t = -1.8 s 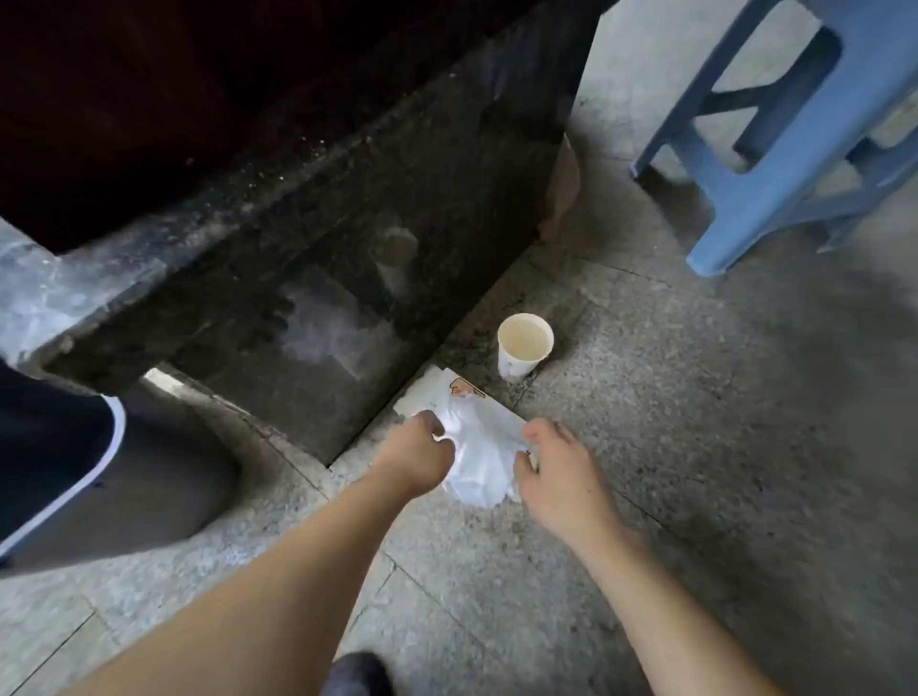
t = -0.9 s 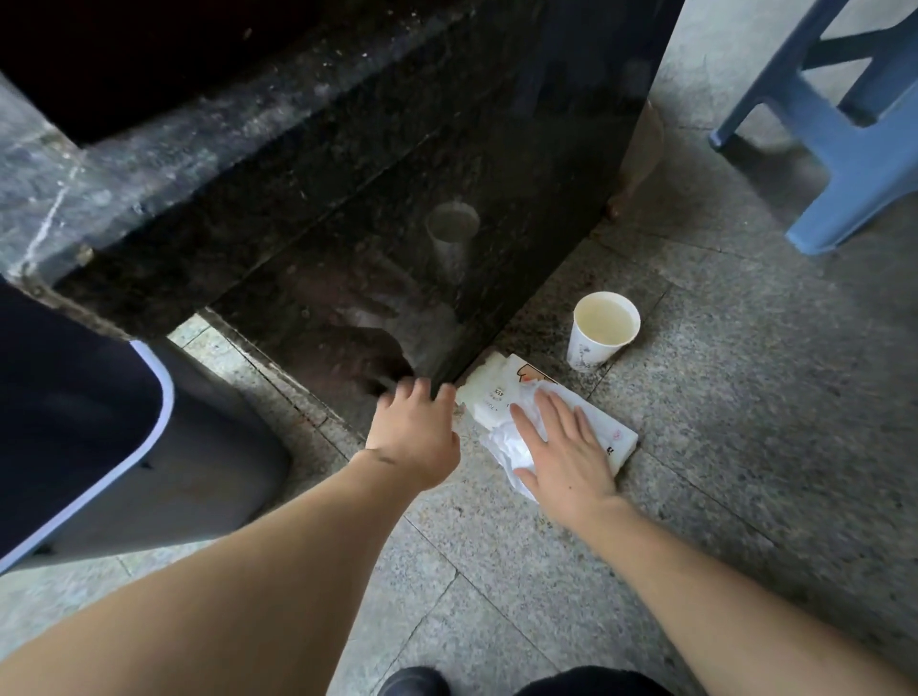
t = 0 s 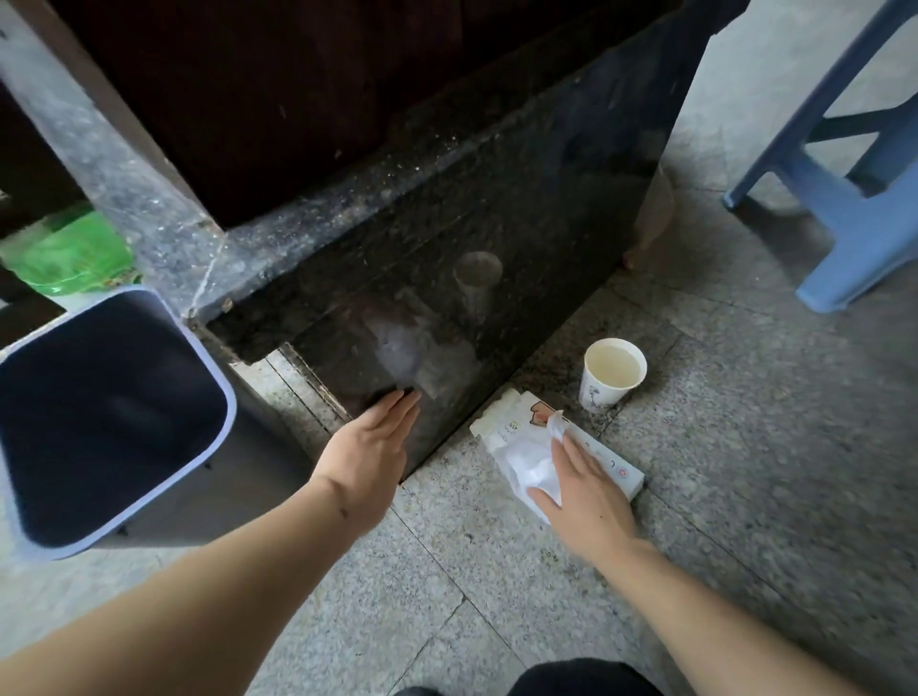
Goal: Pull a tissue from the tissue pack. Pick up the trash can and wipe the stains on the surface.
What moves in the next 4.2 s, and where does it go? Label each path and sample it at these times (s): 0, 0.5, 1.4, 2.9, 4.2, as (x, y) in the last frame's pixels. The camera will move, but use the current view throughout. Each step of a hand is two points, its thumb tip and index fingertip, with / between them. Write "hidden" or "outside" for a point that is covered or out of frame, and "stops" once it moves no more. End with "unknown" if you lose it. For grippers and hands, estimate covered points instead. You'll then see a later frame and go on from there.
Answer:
white tissue: (536, 456) (543, 448) (409, 469) (340, 522) (277, 514)
gray plastic trash can: (143, 431) (143, 431) (143, 431) (135, 485) (184, 631)
left hand: (392, 464)/(400, 422) (382, 465)/(412, 423) (357, 470)/(358, 453) (131, 481)/(95, 531) outside
right hand: (532, 479)/(557, 431) (554, 474)/(560, 419) (422, 436)/(396, 444) (324, 509)/(317, 493) (274, 522)/(266, 488)

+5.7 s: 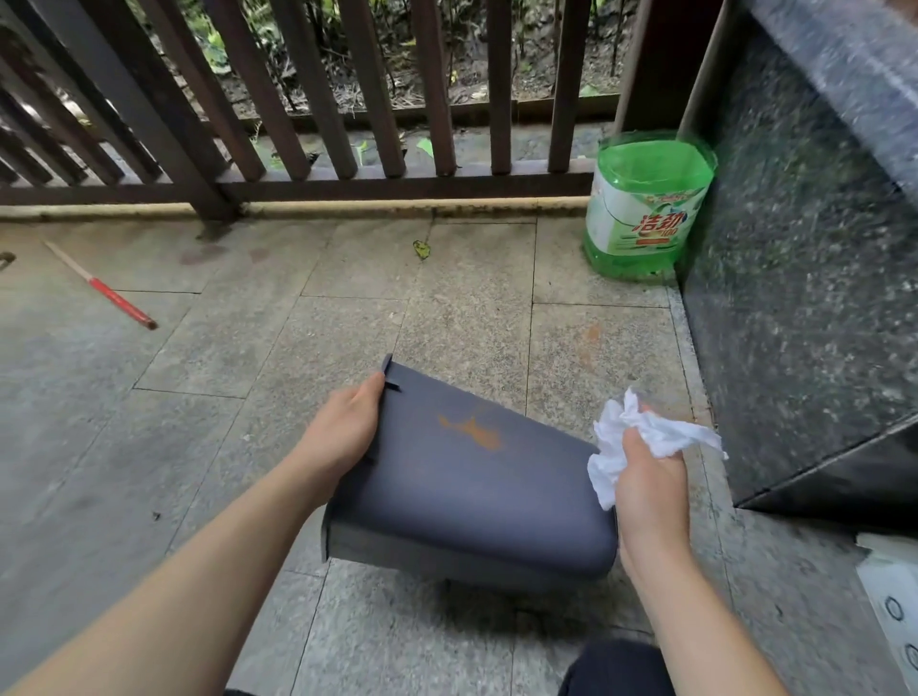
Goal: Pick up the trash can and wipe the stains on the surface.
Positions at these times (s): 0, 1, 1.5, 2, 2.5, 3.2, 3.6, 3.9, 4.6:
white tissue: (635, 441) (577, 453) (470, 424) (498, 476) (472, 426) (579, 453) (437, 418) (469, 505) (612, 459)
gray plastic trash can: (466, 481) (465, 510) (488, 516) (482, 523) (486, 531) (477, 524) (484, 528) (507, 528) (471, 459)
left hand: (380, 367)/(395, 410) (380, 388)/(411, 427) (394, 387)/(430, 420) (372, 396)/(393, 429) (365, 402)/(391, 428) (342, 413)/(374, 433) (354, 418)/(380, 436) (372, 443)/(383, 462) (437, 351)/(413, 403)
right hand: (629, 428)/(623, 397) (545, 433)/(541, 425) (431, 419)/(429, 384) (477, 499)/(463, 440) (447, 434)/(431, 399) (557, 465)/(550, 424) (422, 430)/(413, 432) (452, 539)/(435, 474) (609, 450)/(593, 460)

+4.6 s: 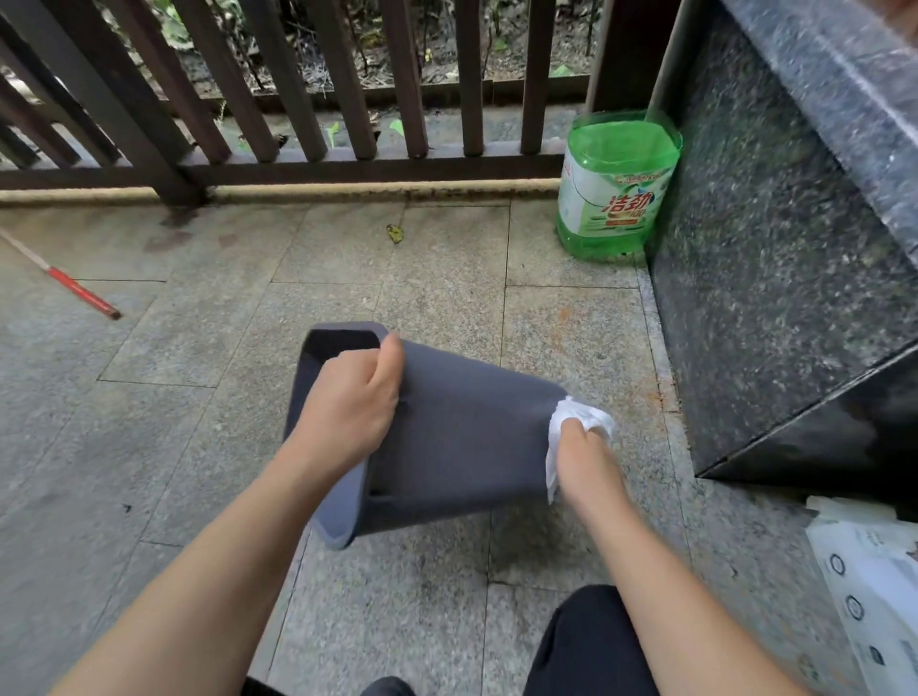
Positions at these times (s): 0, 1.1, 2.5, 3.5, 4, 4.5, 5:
white tissue: (574, 433) (552, 414) (461, 456) (400, 469) (490, 437) (380, 470) (405, 401)
gray plastic trash can: (430, 435) (436, 474) (408, 492) (410, 495) (398, 496) (410, 482) (405, 485)
left hand: (395, 330)/(371, 381) (396, 391)/(411, 403) (342, 371)/(352, 393) (346, 381)/(370, 412) (344, 373)/(350, 389) (354, 364)/(375, 402) (372, 364)/(400, 416)
right hand: (570, 424)/(557, 435) (597, 406)/(551, 376) (433, 453)/(432, 428) (363, 486)/(366, 425) (448, 422)/(459, 421) (339, 511)/(355, 429) (389, 418)/(382, 372)

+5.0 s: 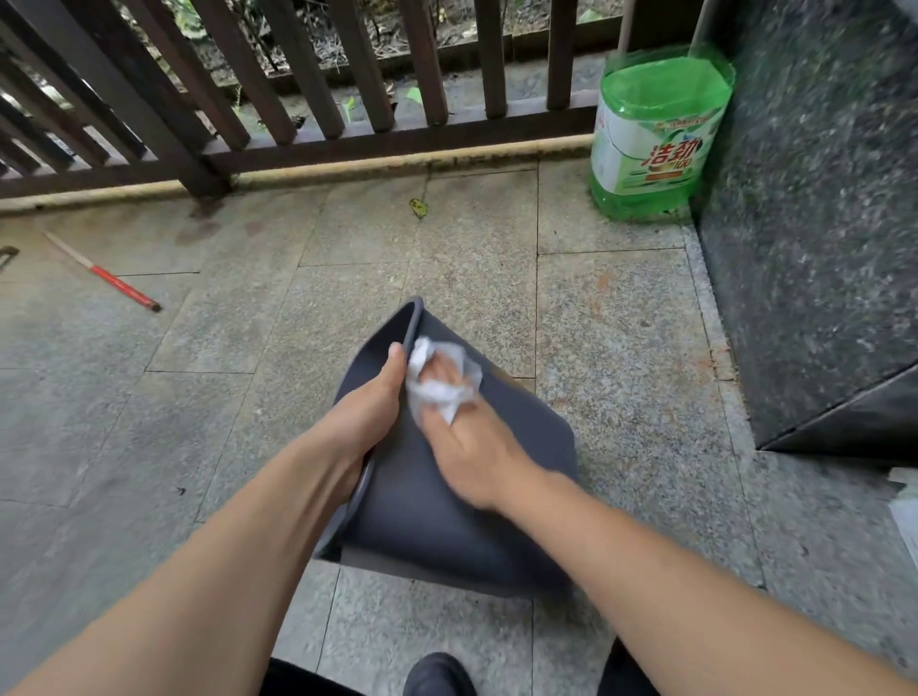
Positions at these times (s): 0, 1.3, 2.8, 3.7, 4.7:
white tissue: (440, 379) (501, 477) (440, 475) (473, 500) (597, 471)
gray plastic trash can: (445, 466) (462, 449) (470, 468) (487, 464) (446, 484)
left hand: (404, 342)/(436, 395) (441, 328)/(462, 381) (402, 331)/(432, 368) (431, 334)/(453, 363) (358, 370)/(393, 396)
right hand: (425, 397)/(414, 350) (477, 479)/(469, 435) (417, 507)/(389, 457) (428, 539)/(435, 450) (586, 478)/(602, 452)

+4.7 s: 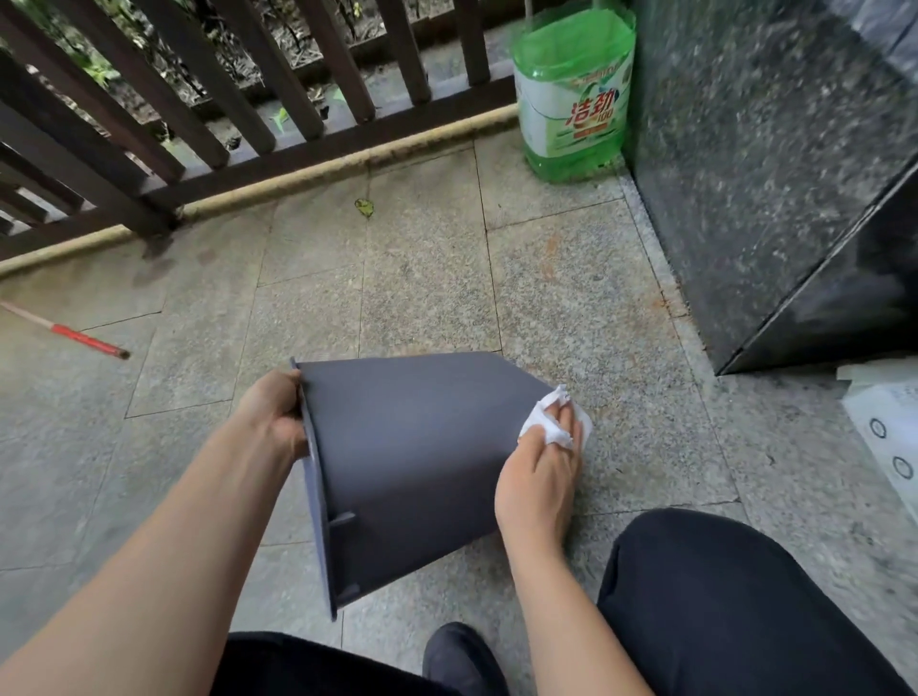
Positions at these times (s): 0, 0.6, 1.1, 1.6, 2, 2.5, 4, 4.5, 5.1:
white tissue: (554, 422) (421, 421) (521, 439) (555, 438) (449, 362) (524, 394) (436, 384) (479, 396) (526, 409)
gray plastic trash can: (416, 462) (438, 435) (403, 455) (405, 452) (401, 443) (407, 452) (383, 389) (383, 422) (398, 418)
left hand: (311, 371)/(349, 389) (369, 329)/(394, 340) (484, 342)/(460, 372) (454, 315)/(427, 371) (431, 309)/(437, 373) (435, 310)/(421, 372) (315, 383)/(302, 361) (302, 407)/(308, 374) (345, 329)/(322, 285)
right hand: (542, 429)/(558, 404) (391, 437)/(376, 388) (512, 436)/(493, 433) (541, 436)/(526, 430) (417, 359)/(421, 322) (520, 398)/(506, 401) (436, 389)/(448, 355) unknown

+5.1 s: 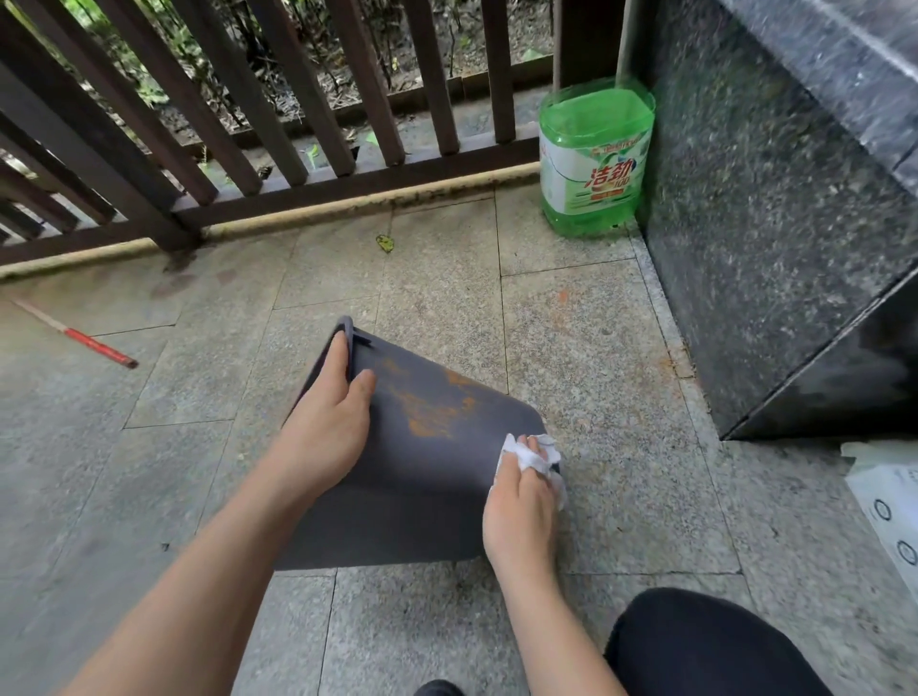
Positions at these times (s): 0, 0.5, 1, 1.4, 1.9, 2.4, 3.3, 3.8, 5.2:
white tissue: (534, 459) (531, 456) (419, 414) (507, 417) (481, 408) (392, 430) (387, 421) (514, 412) (423, 425)
gray plastic trash can: (409, 459) (399, 461) (421, 459) (406, 462) (408, 454) (416, 455) (406, 458) (403, 456) (395, 479)
left hand: (368, 367)/(349, 323) (354, 370)/(364, 353) (381, 347)/(393, 360) (351, 349)/(365, 359) (357, 373)/(365, 338) (347, 349)/(376, 366) (324, 343)/(359, 375) (342, 337)/(358, 318) (333, 371)/(366, 391)
right hand: (514, 453)/(515, 443) (499, 445)/(515, 421) (397, 427)/(378, 385) (498, 424)/(503, 402) (451, 394)/(447, 370) (340, 451)/(353, 379) (363, 451)/(344, 392) (500, 401)/(489, 391) (383, 427)/(385, 375)

